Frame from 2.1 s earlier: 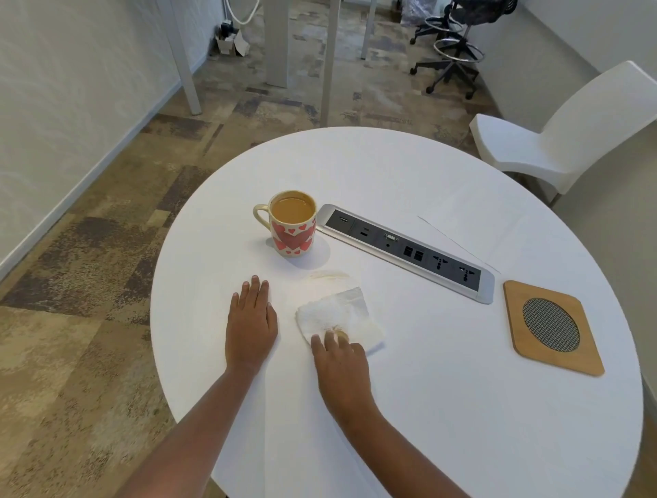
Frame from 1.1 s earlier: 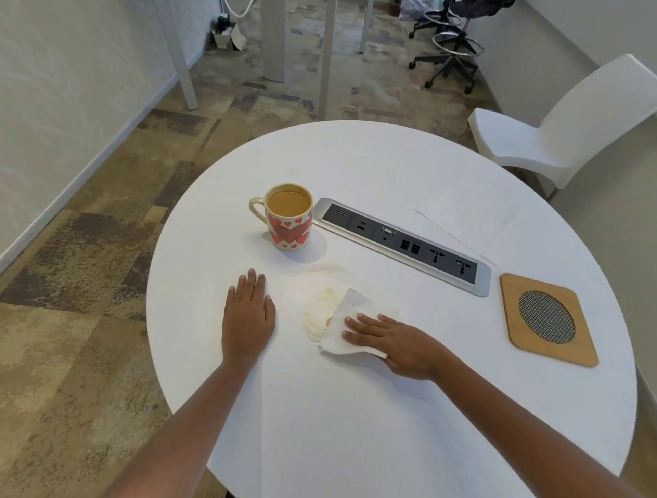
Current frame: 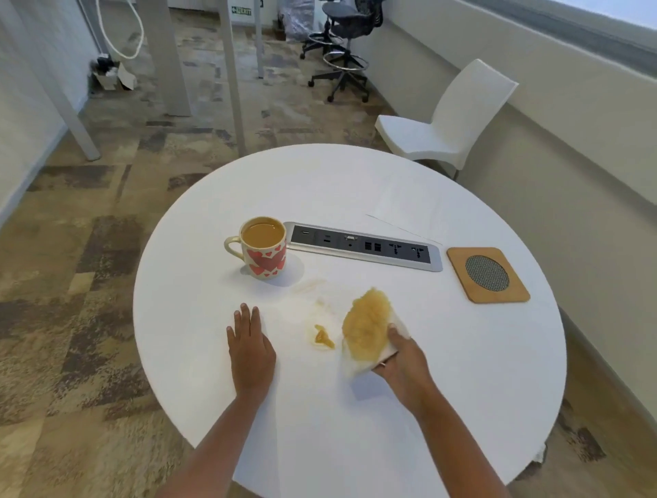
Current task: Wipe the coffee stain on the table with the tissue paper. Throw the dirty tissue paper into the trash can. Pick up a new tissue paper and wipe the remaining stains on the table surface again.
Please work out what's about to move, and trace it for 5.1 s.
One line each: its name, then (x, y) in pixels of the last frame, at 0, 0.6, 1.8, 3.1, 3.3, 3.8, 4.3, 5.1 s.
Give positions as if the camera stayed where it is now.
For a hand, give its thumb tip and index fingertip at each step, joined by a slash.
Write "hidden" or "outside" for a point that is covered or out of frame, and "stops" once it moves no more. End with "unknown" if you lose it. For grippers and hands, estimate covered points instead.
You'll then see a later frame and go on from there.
heavily coffee-soaked white tissue: (370, 331) (423, 335) (598, 435) (520, 447) (511, 448) (511, 448) hidden hidden
left hand: (252, 340)/(250, 312) (317, 311)/(321, 289) (621, 392)/(625, 377) unknown
right hand: (387, 325)/(371, 318) (443, 345)/(436, 324) outside/(654, 426) unknown

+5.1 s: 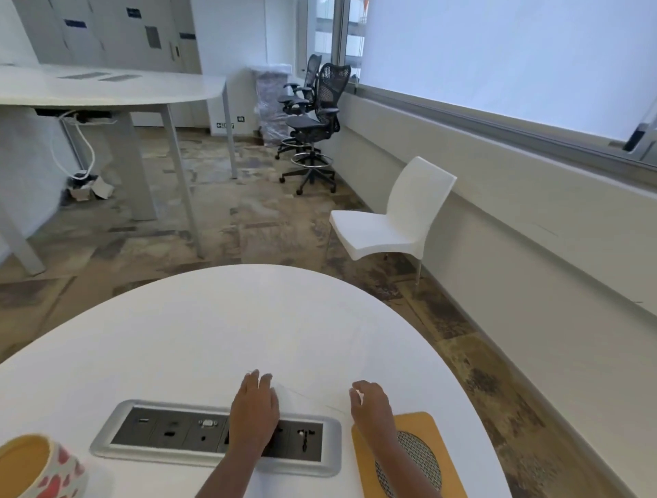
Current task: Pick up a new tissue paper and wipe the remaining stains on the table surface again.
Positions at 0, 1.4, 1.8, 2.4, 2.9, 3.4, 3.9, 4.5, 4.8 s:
folded white paper tissue: (318, 370) (352, 388) (355, 479) outside outside outside outside outside outside
left hand: (270, 385)/(267, 369) (339, 388)/(346, 378) (341, 464)/(354, 471) outside outside outside outside outside outside
right hand: (354, 389)/(353, 382) (350, 394)/(348, 372) (363, 480)/(343, 444) outside outside outside outside outside outside

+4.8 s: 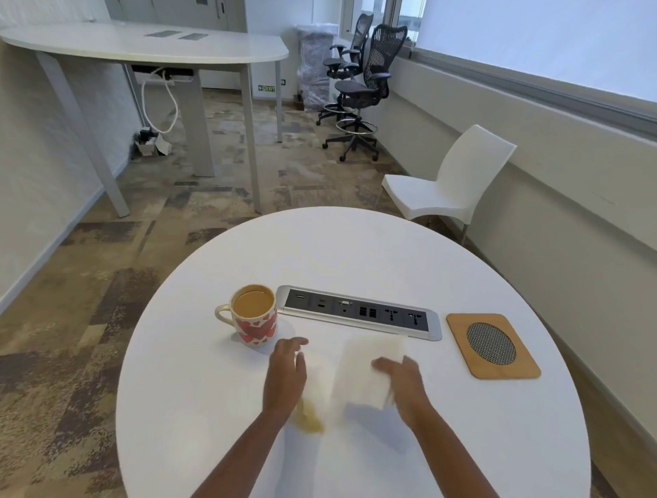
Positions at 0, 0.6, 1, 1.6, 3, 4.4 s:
folded white paper tissue: (366, 372) (357, 352) (293, 353) (303, 386) (279, 399) (368, 366)
left hand: (297, 355)/(307, 344) (248, 366)/(243, 380) (245, 376)/(242, 379) (249, 389)/(246, 388) (236, 417)/(229, 389) (239, 420)/(240, 391)
right hand: (374, 368)/(370, 360) (339, 365)/(353, 339) (279, 372)/(282, 341) (317, 399)/(294, 379) (249, 415)/(254, 381) (382, 380)/(370, 351)

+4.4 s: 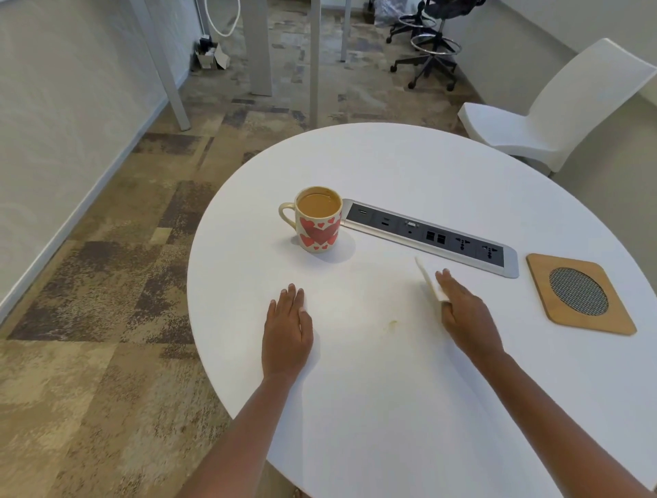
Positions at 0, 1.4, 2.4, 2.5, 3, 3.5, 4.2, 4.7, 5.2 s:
folded white paper tissue: (433, 287) (387, 300) (336, 293) (387, 282) (440, 299) (370, 277) (335, 327) (366, 330) (389, 310)
left hand: (299, 312)/(298, 289) (297, 297)/(295, 275) (296, 302)/(296, 284) (296, 304)/(294, 285) (294, 304)/(295, 283) (293, 302)/(291, 280) (296, 314)/(293, 288) (296, 328)/(291, 303) (297, 328)/(293, 304)
right hand: (448, 303)/(438, 273) (405, 315)/(373, 299) (344, 290)/(336, 284) (399, 280)/(387, 275) (454, 316)/(455, 286) (366, 278)/(379, 256) (352, 332)/(324, 312) (356, 356)/(369, 312) (401, 338)/(398, 304)

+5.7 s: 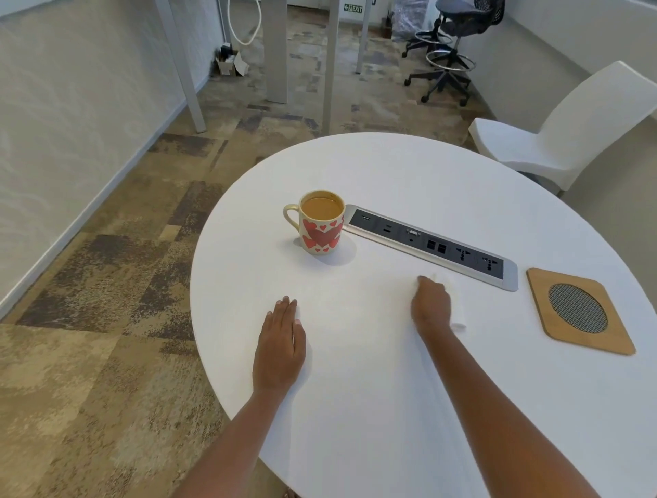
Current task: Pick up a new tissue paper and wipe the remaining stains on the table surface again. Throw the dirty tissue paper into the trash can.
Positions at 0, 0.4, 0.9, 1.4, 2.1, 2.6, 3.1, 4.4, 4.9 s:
folded white paper tissue: (448, 303) (439, 299) (437, 299) (358, 309) (442, 357) (377, 360) (386, 371) (655, 418) outside
left hand: (293, 323)/(291, 300) (293, 323)/(292, 300) (293, 322)/(292, 301) (293, 323)/(292, 301) (302, 345)/(301, 320) (330, 359)/(329, 335) (353, 351)/(352, 336) (582, 366)/(590, 367) outside
right hand: (431, 294)/(420, 293) (453, 293)/(448, 273) (457, 305)/(453, 301) (372, 307)/(369, 299) (454, 364)/(443, 336) (402, 361)/(395, 352) (405, 361)/(416, 344) outside outside

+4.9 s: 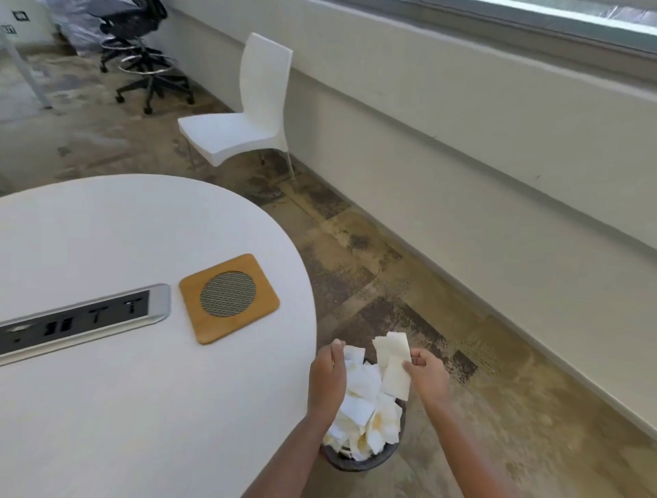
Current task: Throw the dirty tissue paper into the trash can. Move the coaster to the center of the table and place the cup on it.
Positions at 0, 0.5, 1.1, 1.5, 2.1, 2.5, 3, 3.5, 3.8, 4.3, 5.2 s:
folded white paper tissue: (393, 363) (371, 392) (373, 376) (363, 382) (370, 378) (370, 378) hidden hidden hidden hidden hidden
left hand: (336, 342)/(344, 342) (350, 387)/(348, 366) (347, 396)/(345, 378) (346, 396)/(345, 379) (348, 401)/(346, 382) (360, 357)/(355, 333) (303, 289)/(289, 259) (139, 408)/(112, 373) (74, 391)/(67, 358) (150, 357)/(149, 330) (181, 317)/(196, 319)
right hand: (407, 362)/(402, 357) (382, 384)/(378, 378) (361, 384)/(365, 375) (348, 393)/(354, 383) (360, 395)/(361, 382) (377, 367)/(377, 351) (338, 291)/(339, 272) (201, 335)/(207, 310) (173, 358)/(186, 329) (206, 341)/(210, 319) (273, 296)/(269, 301)

